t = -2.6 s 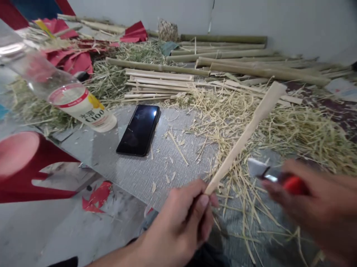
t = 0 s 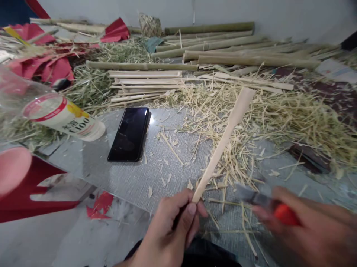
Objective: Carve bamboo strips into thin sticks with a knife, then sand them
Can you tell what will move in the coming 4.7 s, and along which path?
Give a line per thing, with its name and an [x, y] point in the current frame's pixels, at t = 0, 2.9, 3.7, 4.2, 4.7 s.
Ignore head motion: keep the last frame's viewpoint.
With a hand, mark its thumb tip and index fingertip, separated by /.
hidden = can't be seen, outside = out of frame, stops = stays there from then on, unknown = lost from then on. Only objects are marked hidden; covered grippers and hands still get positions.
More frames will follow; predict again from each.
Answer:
carved bamboo strip: [220, 150] [218, 160] [205, 176] [240, 154] [220, 166]
red-handled knife: [273, 206] [252, 220] [240, 216] [233, 214] [268, 210]
left hand: [194, 199]/[200, 220] [198, 211]/[197, 245] [189, 218]/[193, 244] [203, 222]/[205, 254] [194, 216]/[204, 237]
right hand: [256, 211]/[269, 211] [242, 229]/[266, 230] unknown

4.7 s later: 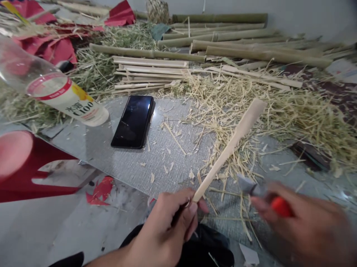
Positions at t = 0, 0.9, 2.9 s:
carved bamboo strip: [224, 156] [222, 152] [229, 148]
red-handled knife: [269, 199] [278, 197] [257, 204]
left hand: [196, 200]/[205, 219] [193, 198]/[198, 218] [208, 190]/[210, 213]

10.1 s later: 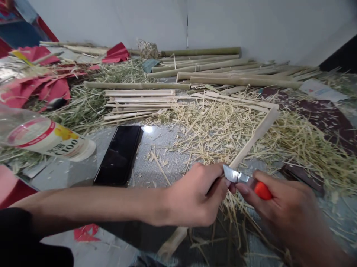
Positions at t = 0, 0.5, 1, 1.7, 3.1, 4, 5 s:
carved bamboo strip: [240, 158] [228, 172] [242, 169] [241, 170] [212, 197] [201, 212] [181, 208]
red-handled knife: [251, 183] [286, 178] [243, 214] [242, 220] [294, 214] hidden [266, 232]
left hand: [232, 184]/[228, 195] [217, 212]/[221, 228] [220, 222]/[219, 243] [219, 233]/[214, 258] [194, 250]/outside [190, 255]/outside [172, 247]/outside
right hand: [237, 189]/[254, 195] [271, 186]/[282, 193] [226, 223]/[237, 201] [226, 230]/[236, 205] [271, 209]/[290, 219] unknown

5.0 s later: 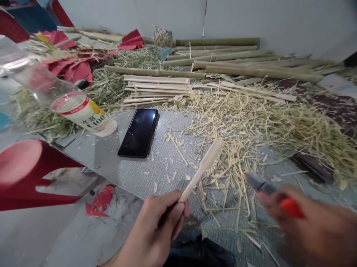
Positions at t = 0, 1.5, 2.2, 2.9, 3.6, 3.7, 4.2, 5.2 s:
carved bamboo strip: [198, 176] [239, 174] [251, 163] [240, 167] [249, 164] [264, 168] [276, 163] [277, 156]
red-handled knife: [276, 197] [252, 204] [238, 223] [238, 216] [258, 204] [262, 200] [323, 198] [239, 222]
left hand: [192, 202]/[192, 228] [210, 220]/[233, 213] [223, 219]/[243, 232] [235, 223]/[235, 242] [228, 210]/[246, 211] [233, 220]/[252, 213] [227, 217]/[243, 226] [246, 242]/[245, 249]
right hand: [252, 204]/[272, 210] [238, 211]/[260, 217] [222, 229]/[238, 227] [224, 227]/[249, 229] [237, 206]/[244, 203] [236, 195]/[236, 188] [277, 200]/[258, 194] [223, 239]/[239, 214]

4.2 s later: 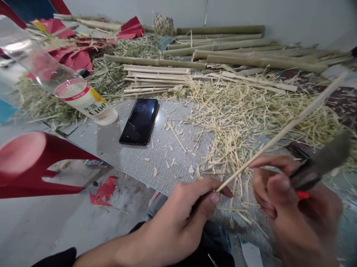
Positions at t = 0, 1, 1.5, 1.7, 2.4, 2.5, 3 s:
carved bamboo strip: [268, 146] [269, 139] [254, 130] [251, 128] [271, 156] [278, 162] [272, 145]
red-handled knife: [307, 174] [231, 201] [231, 192] [232, 188] [286, 171] [307, 173] [264, 190]
left hand: [220, 194]/[234, 203] [235, 215]/[234, 220] [237, 204]/[220, 206] [234, 197]/[207, 205] [234, 208]/[237, 215] [229, 205]/[230, 212] [248, 221]/[221, 213]
right hand: [265, 177]/[250, 175] [215, 212]/[232, 195] unknown

